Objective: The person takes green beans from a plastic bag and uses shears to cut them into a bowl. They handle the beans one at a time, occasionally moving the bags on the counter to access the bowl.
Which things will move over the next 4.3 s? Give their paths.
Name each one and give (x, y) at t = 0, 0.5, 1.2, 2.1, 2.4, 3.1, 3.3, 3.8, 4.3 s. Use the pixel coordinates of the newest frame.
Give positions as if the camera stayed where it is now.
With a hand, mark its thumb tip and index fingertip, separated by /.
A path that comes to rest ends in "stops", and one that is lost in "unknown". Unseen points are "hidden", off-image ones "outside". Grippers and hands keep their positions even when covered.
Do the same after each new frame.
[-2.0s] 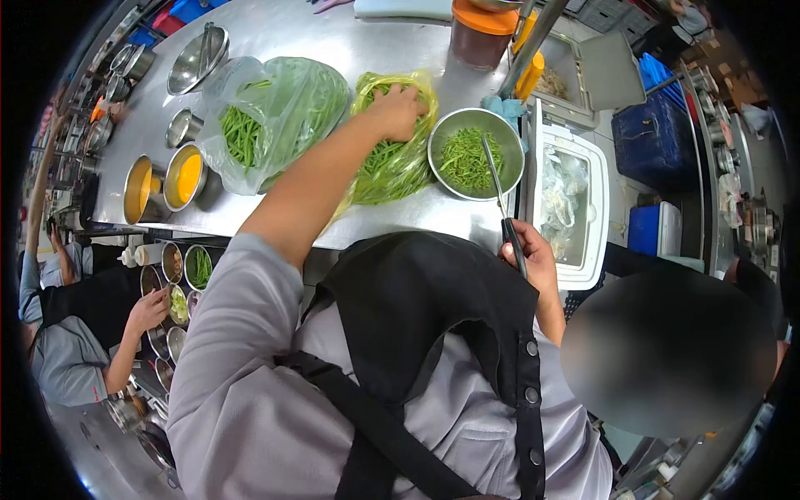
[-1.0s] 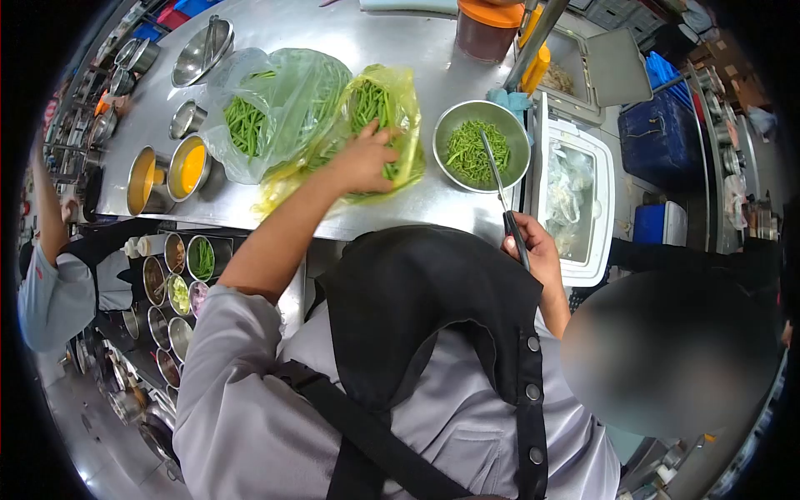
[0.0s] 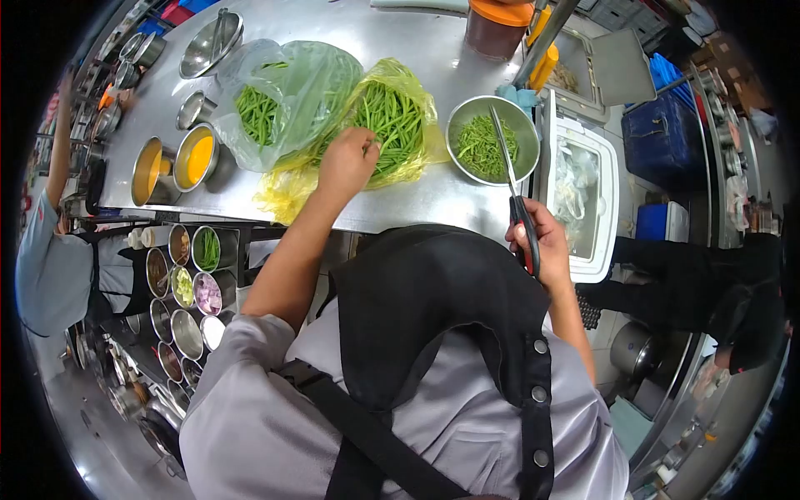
small bunch of green beans: hidden hidden hidden (370, 114) (349, 108) (401, 99) (416, 101) (424, 106) (421, 108)
left hand: (378, 149)/(373, 138) (387, 109)/(386, 95) (382, 129)/(376, 119) (359, 119)/(358, 109) (331, 110)/(332, 100) (386, 105)/(385, 96) (403, 108)/(401, 99) (414, 115)/(410, 104) (411, 116)/(408, 107)

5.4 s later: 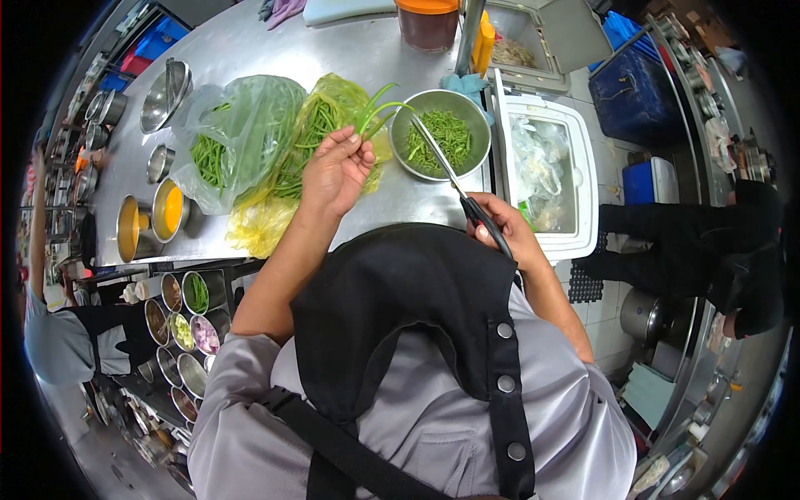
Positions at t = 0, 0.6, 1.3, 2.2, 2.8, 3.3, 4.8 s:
small bunch of green beans: (369, 120) (386, 126) (388, 132) (386, 163) (398, 146) (390, 150) (414, 131)
left hand: (353, 138)/(352, 130) (369, 150)/(368, 140) (372, 152)/(371, 144) (376, 158)/(381, 152) (389, 137)/(387, 120) (380, 138)/(374, 120) (409, 184)/(393, 179)
right hand: (473, 230)/(466, 201) (481, 216)/(469, 192) (477, 221)/(466, 196) (462, 221)/(467, 189) (455, 232)/(458, 200) (455, 230)/(457, 200) (464, 219)/(465, 200)

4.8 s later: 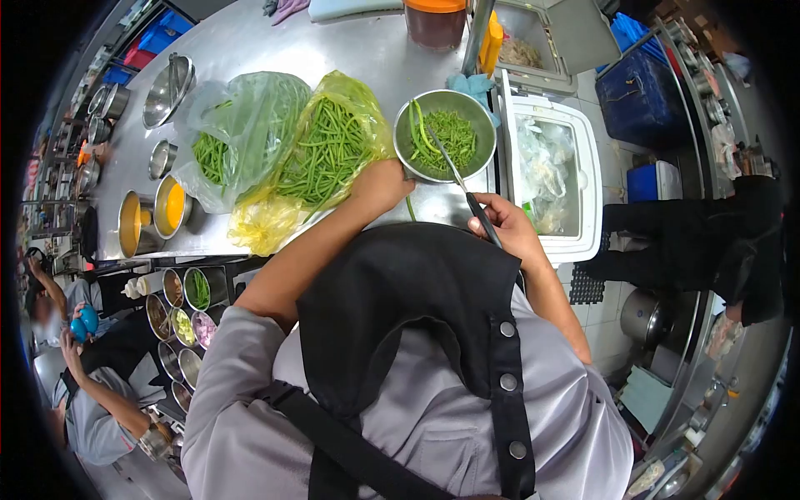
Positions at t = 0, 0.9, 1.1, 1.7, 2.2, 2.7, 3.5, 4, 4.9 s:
black-handled kitchen shears: (468, 191) (487, 197) (493, 199) (493, 195) (484, 195) (471, 196) (484, 195) (475, 197) (457, 196)
small bunch of green beans: (419, 131) (422, 124) (432, 118) (419, 129) (416, 139) (408, 137) (411, 129) (406, 142) (204, 165)
left hand: (412, 184)/(397, 179) (423, 116)/(413, 106) (429, 120)/(421, 109) (425, 117)/(421, 114) (432, 133)/(432, 132) (420, 142)/(416, 142) (406, 139)/(403, 128) (405, 154)/(402, 140) (182, 152)/(188, 142)
right hand: (468, 222)/(469, 203) (488, 229)/(487, 209) (493, 230)/(495, 210) (491, 227)/(492, 206) (486, 232)/(485, 202) (475, 236)/(475, 203) (487, 227)/(485, 204) (477, 229)/(474, 209) (463, 223)/(463, 203)

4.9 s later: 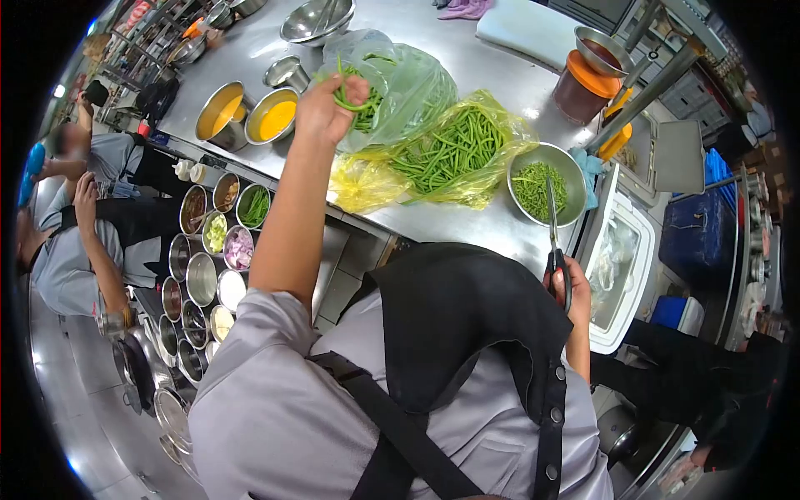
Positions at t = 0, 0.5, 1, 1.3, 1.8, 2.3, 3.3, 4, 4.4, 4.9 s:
single green bean: hidden hidden hidden hidden (473, 157) (530, 179) (502, 148) (451, 98) hidden hidden
left hand: (340, 73)/(346, 69) (348, 93)/(348, 84) (451, 147)/(455, 138) (442, 151)/(447, 147) (473, 158)/(472, 150) (514, 187)/(514, 181) (513, 159)/(517, 152) (468, 109)/(471, 101) (379, 103)/(380, 93) (481, 149)/(489, 137)

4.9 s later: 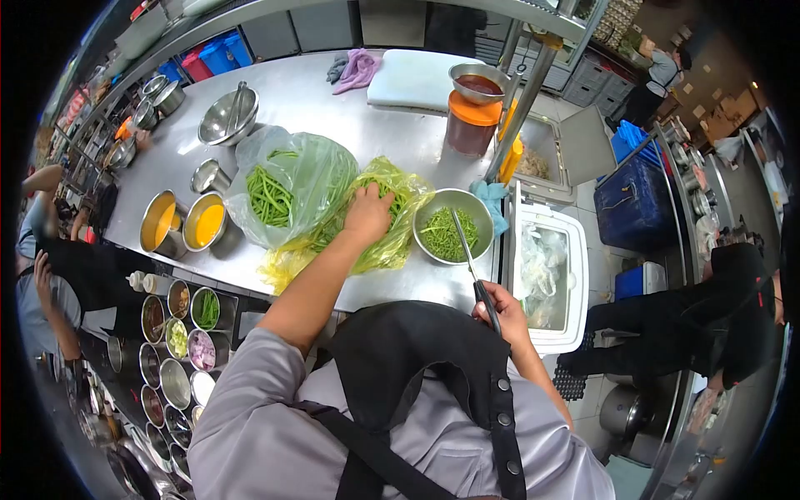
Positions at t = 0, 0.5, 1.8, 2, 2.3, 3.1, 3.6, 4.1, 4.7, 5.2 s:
small bunch of green beans: hidden (346, 172) (409, 220) (417, 217) (417, 219) (424, 235) (422, 239) (422, 240) (399, 226) (401, 214)
left hand: (385, 214)/(389, 200) (357, 178)/(359, 175) (421, 227)/(423, 226) (427, 232)/(427, 228) (428, 233)/(428, 229) (423, 253)/(425, 254) (426, 256)/(426, 255) (425, 258)/(425, 257) (403, 217)/(408, 217) (406, 211)/(407, 206)

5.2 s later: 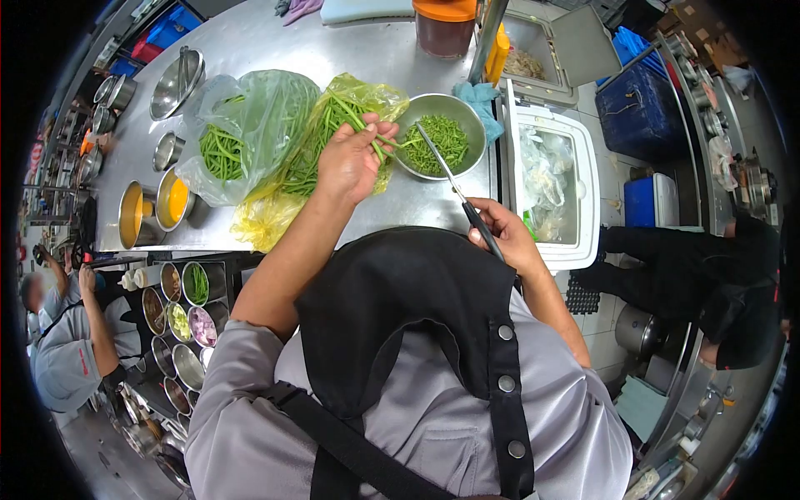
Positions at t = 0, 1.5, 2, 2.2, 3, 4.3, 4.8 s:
black-handled kitchen shears: (464, 199) (461, 195) (468, 194) (468, 195) (464, 196) (473, 192) (481, 198)
small bunch of green beans: (368, 132) (377, 110) (386, 119) (382, 118) (386, 126) hidden hidden
left hand: (372, 128)/(373, 122) (391, 101)/(382, 96) (379, 112)/(390, 101) (373, 112)/(376, 103) (388, 118)/(385, 114) (348, 153)/(361, 140) (337, 141)/(344, 134)
right hand: (467, 236)/(465, 207) (463, 228)/(463, 201) (470, 227)/(468, 200) (470, 230)/(468, 201) (466, 227)/(464, 204) (476, 225)/(474, 200) (484, 227)/(482, 206)

